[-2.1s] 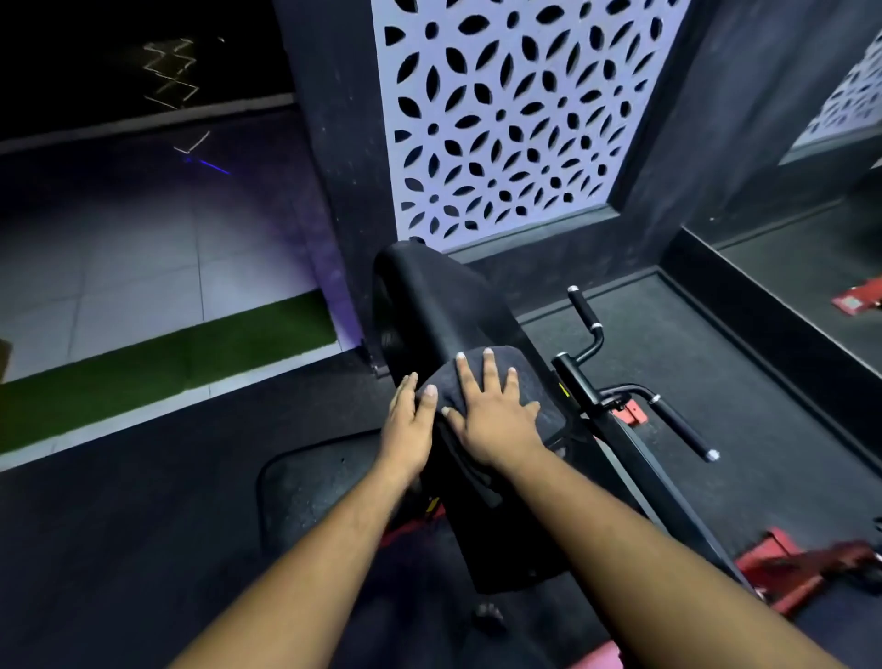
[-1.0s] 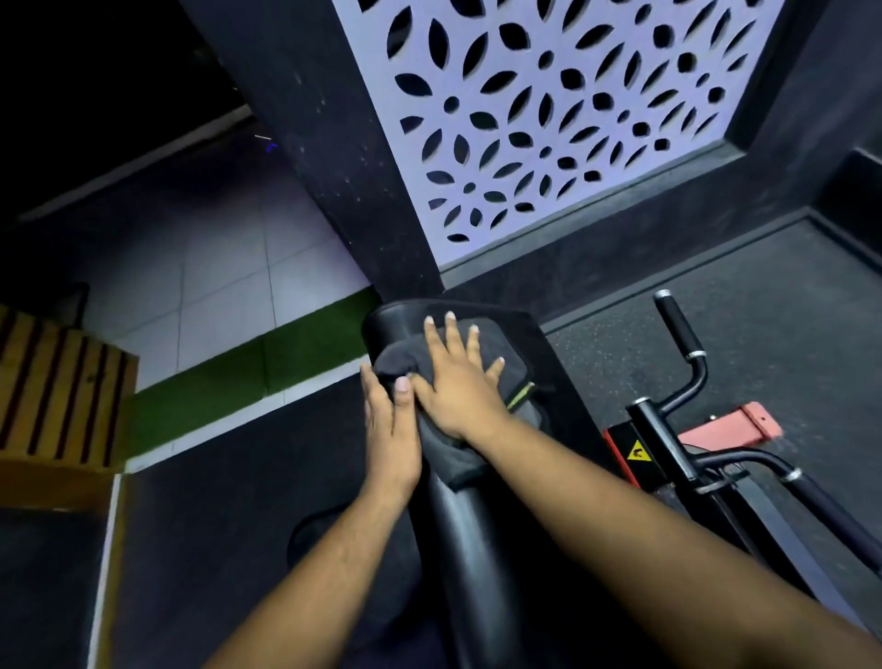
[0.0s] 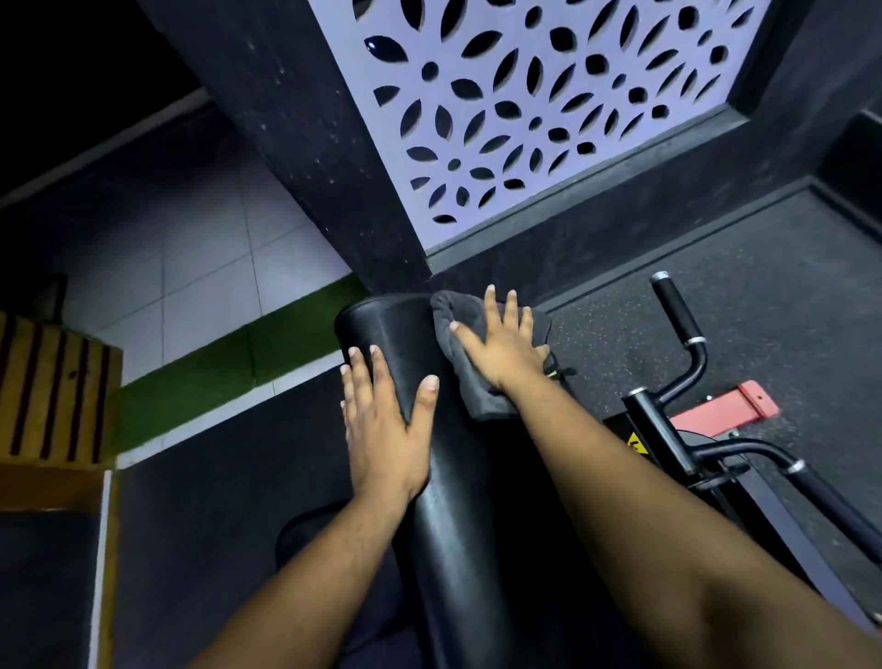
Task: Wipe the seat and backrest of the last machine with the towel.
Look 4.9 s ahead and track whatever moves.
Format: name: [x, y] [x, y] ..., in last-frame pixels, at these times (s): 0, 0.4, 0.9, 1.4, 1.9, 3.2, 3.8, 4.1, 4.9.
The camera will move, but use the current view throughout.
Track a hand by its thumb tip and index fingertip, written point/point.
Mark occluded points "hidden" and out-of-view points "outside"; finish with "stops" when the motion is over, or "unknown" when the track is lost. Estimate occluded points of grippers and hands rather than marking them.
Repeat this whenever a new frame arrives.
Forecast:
dark gray towel: [489, 352] [497, 345] [404, 331] [488, 399] [489, 444] [608, 575] [617, 592] outside [670, 641]
left hand: [429, 379]/[372, 345] [429, 380]/[372, 345] [414, 382]/[339, 353] [422, 383]/[370, 345] [421, 386]/[373, 345] [516, 555]/[445, 461] [515, 568]/[452, 463] [491, 637]/[462, 492] [560, 661]/[534, 519]
right hand: [449, 327]/[486, 290] [459, 317]/[499, 289] [362, 329]/[378, 268] [433, 400]/[453, 340] [437, 443]/[452, 378] [586, 555]/[609, 500] [596, 577]/[615, 514] outside/[529, 578] [671, 636]/[688, 590]

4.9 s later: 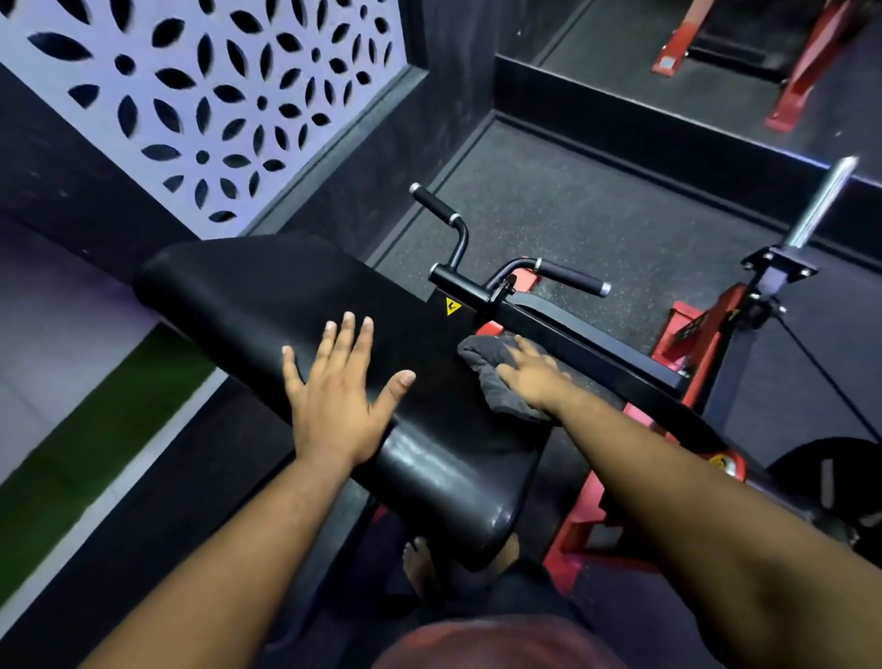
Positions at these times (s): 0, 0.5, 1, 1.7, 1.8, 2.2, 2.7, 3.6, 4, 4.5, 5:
dark gray towel: [502, 375] [471, 464] [393, 474] [279, 370] [265, 369] [250, 364] [214, 340] [184, 359] [310, 436] [429, 535] [430, 532]
left hand: [407, 366]/[366, 319] [391, 388]/[368, 323] [227, 458]/[272, 352] [149, 362]/[208, 286] [129, 361]/[199, 285] [103, 340]/[188, 272] [119, 298]/[198, 251] [112, 330]/[197, 311] [164, 408]/[280, 388] [278, 502]/[391, 489] [278, 501]/[395, 482]
right hand: [496, 366]/[500, 344] [451, 447]/[464, 397] [326, 468]/[383, 398] [227, 354]/[280, 312] [218, 344]/[274, 310] [215, 328]/[271, 313] [199, 302]/[242, 325] [182, 340]/[197, 379] [317, 416]/[334, 476] [438, 536]/[466, 576] [428, 551]/[474, 602]

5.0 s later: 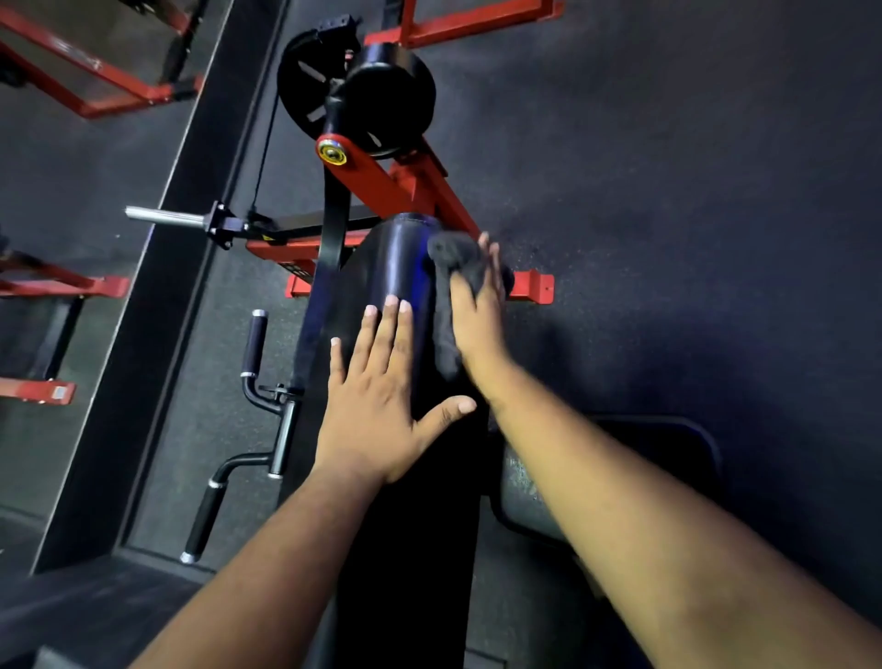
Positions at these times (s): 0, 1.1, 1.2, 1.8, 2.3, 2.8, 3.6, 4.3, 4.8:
dark gray towel: [458, 290] [479, 333] [457, 408] [391, 390] outside outside [433, 426] [475, 438] [563, 642]
left hand: [468, 394]/[400, 303] [467, 393]/[402, 305] [463, 395]/[396, 303] [311, 576]/[259, 490] outside outside/[350, 655] [445, 629]/[366, 500] [457, 566]/[381, 448] outside/[452, 555]
right hand: [458, 269]/[487, 235] [474, 325]/[499, 309] [442, 407]/[473, 363] [349, 422]/[348, 352] outside outside/[437, 638] [413, 426]/[455, 366] [464, 442]/[496, 412] [559, 629]/[562, 573]

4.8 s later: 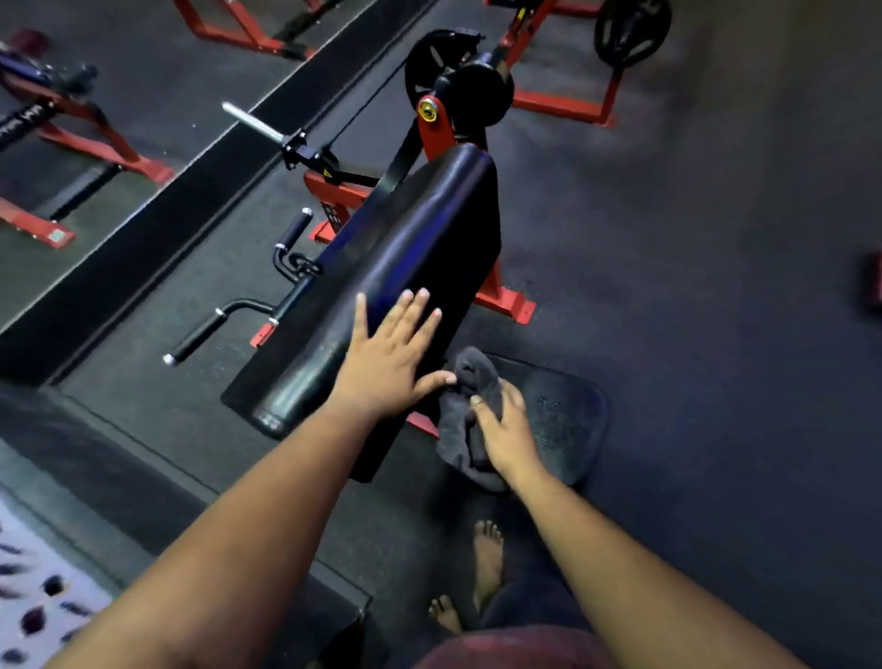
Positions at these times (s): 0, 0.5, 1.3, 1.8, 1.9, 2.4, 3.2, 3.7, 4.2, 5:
dark gray towel: [469, 418] [559, 410] [578, 398] [534, 383] [514, 377] [509, 376] [486, 375] [479, 376] [495, 377] [495, 378]
left hand: [453, 376]/[432, 315] [532, 433]/[478, 402] [528, 420]/[494, 414] [527, 421]/[493, 415] [526, 421]/[492, 415] [528, 421]/[491, 417] [527, 422]/[488, 419] [528, 421]/[488, 420] [527, 421]/[488, 422] [527, 425]/[484, 430]
right hand: [472, 399]/[483, 384] [560, 410]/[544, 373] [574, 417]/[554, 391] [527, 396]/[507, 371] [505, 391]/[485, 368] [511, 395]/[488, 373] [481, 397]/[456, 381] [477, 396]/[452, 378] [495, 400]/[471, 378] [491, 401]/[468, 377]

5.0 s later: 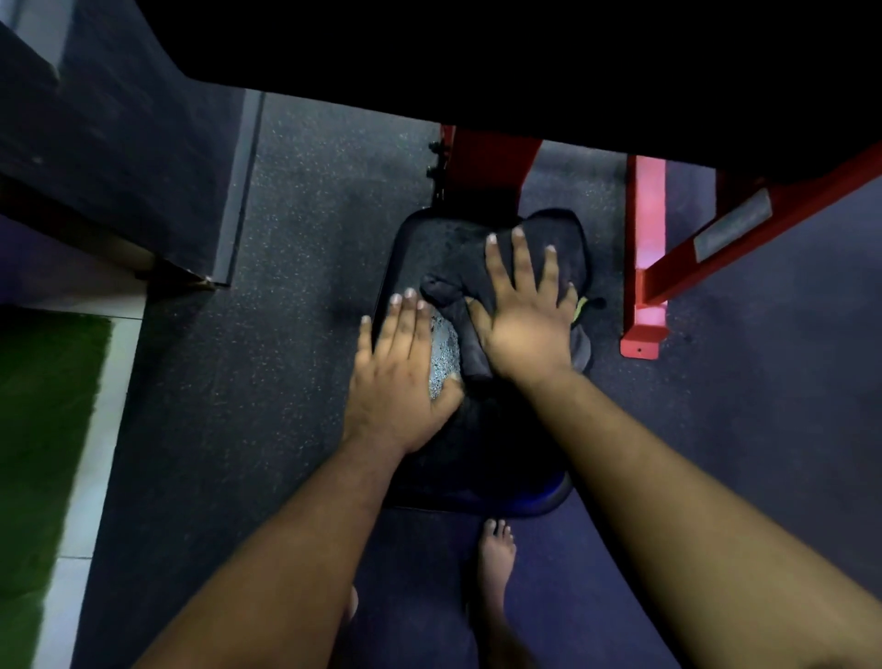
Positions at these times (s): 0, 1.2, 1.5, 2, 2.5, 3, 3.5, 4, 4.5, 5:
dark gray towel: [513, 292] [468, 259] [500, 280] [481, 295] [427, 322] [535, 438] [531, 335] [528, 315] [511, 278] [512, 313]
left hand: [451, 376]/[413, 304] [443, 394]/[400, 318] [444, 396]/[401, 321] [398, 397]/[372, 330] [320, 425]/[294, 369] [397, 425]/[372, 355] [443, 432]/[424, 355] stops
right hand: [469, 302]/[495, 244] [422, 277]/[430, 216] [459, 285]/[476, 223] [440, 298]/[460, 235] [370, 344]/[379, 269] [500, 455]/[529, 386] [527, 320]/[567, 277] [496, 296]/[537, 248] [470, 255]/[515, 211] [496, 331]/[507, 270]

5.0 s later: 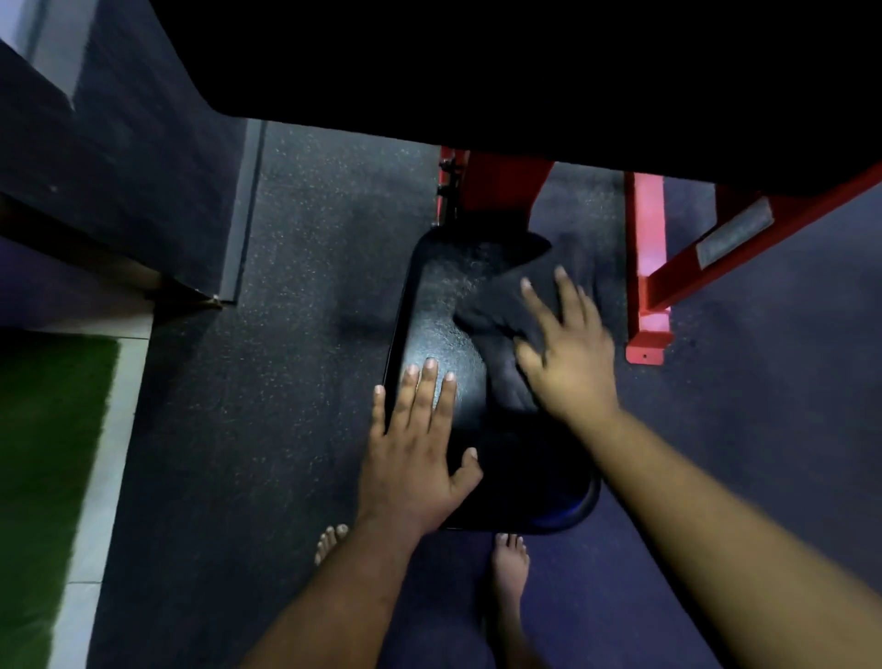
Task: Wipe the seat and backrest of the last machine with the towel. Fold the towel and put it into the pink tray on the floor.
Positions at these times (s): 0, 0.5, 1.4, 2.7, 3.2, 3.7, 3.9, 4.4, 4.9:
dark gray towel: [531, 331] [515, 335] [488, 268] outside hidden hidden hidden hidden hidden
left hand: [465, 454]/[442, 379] [466, 453]/[442, 377] [462, 447]/[424, 370] outside unknown
right hand: [515, 349]/[524, 288] [485, 354]/[499, 296] [442, 267]/[467, 220] outside unknown

